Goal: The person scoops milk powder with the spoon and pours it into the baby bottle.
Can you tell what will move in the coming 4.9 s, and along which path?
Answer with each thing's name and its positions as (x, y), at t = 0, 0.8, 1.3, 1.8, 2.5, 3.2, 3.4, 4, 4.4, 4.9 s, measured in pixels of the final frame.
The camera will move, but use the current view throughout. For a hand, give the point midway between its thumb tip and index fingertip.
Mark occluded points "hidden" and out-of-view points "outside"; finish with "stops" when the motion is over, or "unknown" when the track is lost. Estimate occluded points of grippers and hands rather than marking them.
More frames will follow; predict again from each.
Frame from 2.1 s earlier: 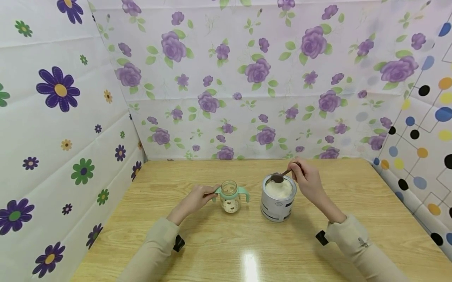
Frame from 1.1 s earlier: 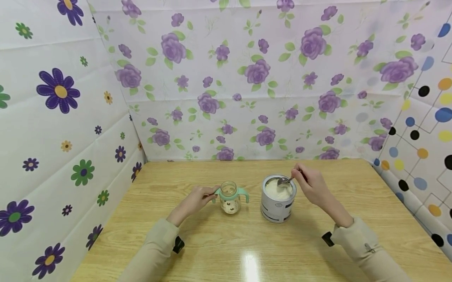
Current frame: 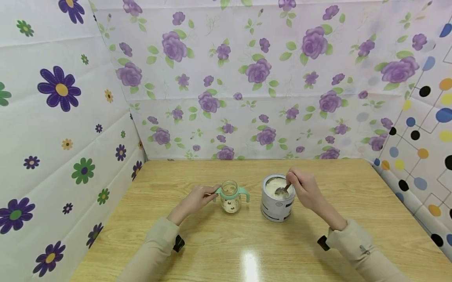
dark brown long-handled spoon: (286, 188) (283, 186) (284, 183) (290, 179) (290, 178) (290, 177) stops
right hand: (284, 178) (285, 174) (289, 169) (300, 164) (302, 164) stops

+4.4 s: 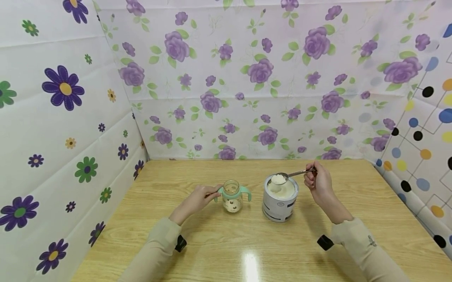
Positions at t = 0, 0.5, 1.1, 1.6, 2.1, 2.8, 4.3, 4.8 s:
dark brown long-handled spoon: (293, 175) (293, 175) (293, 175) (293, 175) (292, 174) (290, 173) (287, 171) (284, 170)
right hand: (307, 163) (307, 163) (307, 163) (307, 164) (306, 163) (303, 162) (301, 160) (298, 159)

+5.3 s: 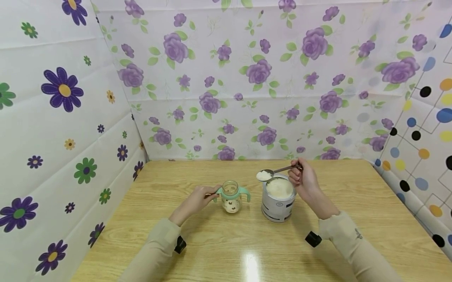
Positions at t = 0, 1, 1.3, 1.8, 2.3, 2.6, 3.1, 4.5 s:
dark brown long-handled spoon: (278, 171) (272, 171) (271, 172) (268, 172) (266, 173) (263, 173) (261, 174) (256, 176)
right hand: (292, 160) (285, 160) (284, 160) (282, 161) (277, 162) (275, 162) (272, 162) (267, 164)

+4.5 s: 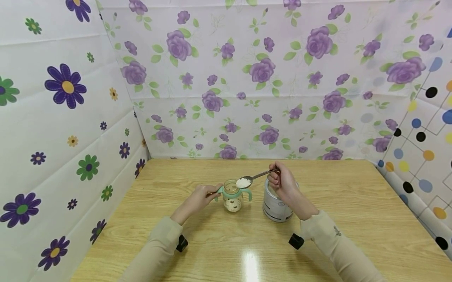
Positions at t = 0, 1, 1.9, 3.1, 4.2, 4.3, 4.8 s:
dark brown long-handled spoon: (258, 175) (255, 176) (247, 177) (240, 182) (243, 183) (243, 184) (249, 179)
right hand: (270, 164) (268, 164) (255, 167) (241, 179) (247, 183) (249, 180) (258, 170)

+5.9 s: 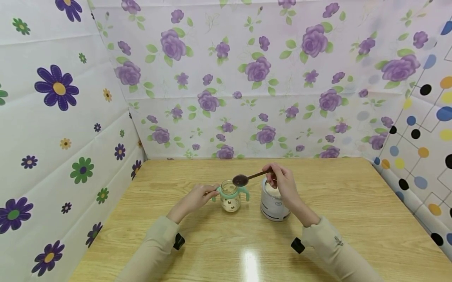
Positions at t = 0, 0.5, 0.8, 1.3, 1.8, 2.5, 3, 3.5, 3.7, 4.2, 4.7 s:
dark brown long-handled spoon: (254, 176) (256, 176) (259, 176) (262, 176) (264, 176) (271, 178) (274, 176) (279, 175) (281, 175) (288, 179) (288, 182)
right hand: (264, 166) (267, 165) (271, 165) (273, 165) (276, 164) (281, 163) (286, 162) (292, 160) (293, 161) (297, 161) (297, 164)

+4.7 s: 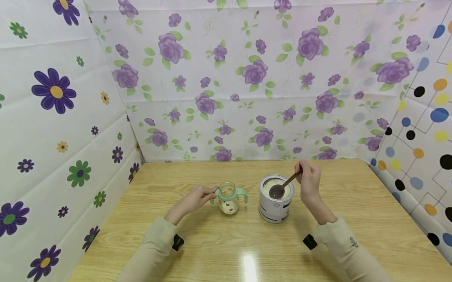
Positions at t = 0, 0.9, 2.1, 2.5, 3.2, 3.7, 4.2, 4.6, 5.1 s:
dark brown long-handled spoon: (286, 183) (286, 182) (281, 187) (282, 185) (285, 181) (286, 180) (285, 178) (283, 176) (281, 175)
right hand: (294, 165) (289, 171) (282, 173) (288, 171) (294, 170) (298, 168) (297, 167) (295, 166) (294, 164)

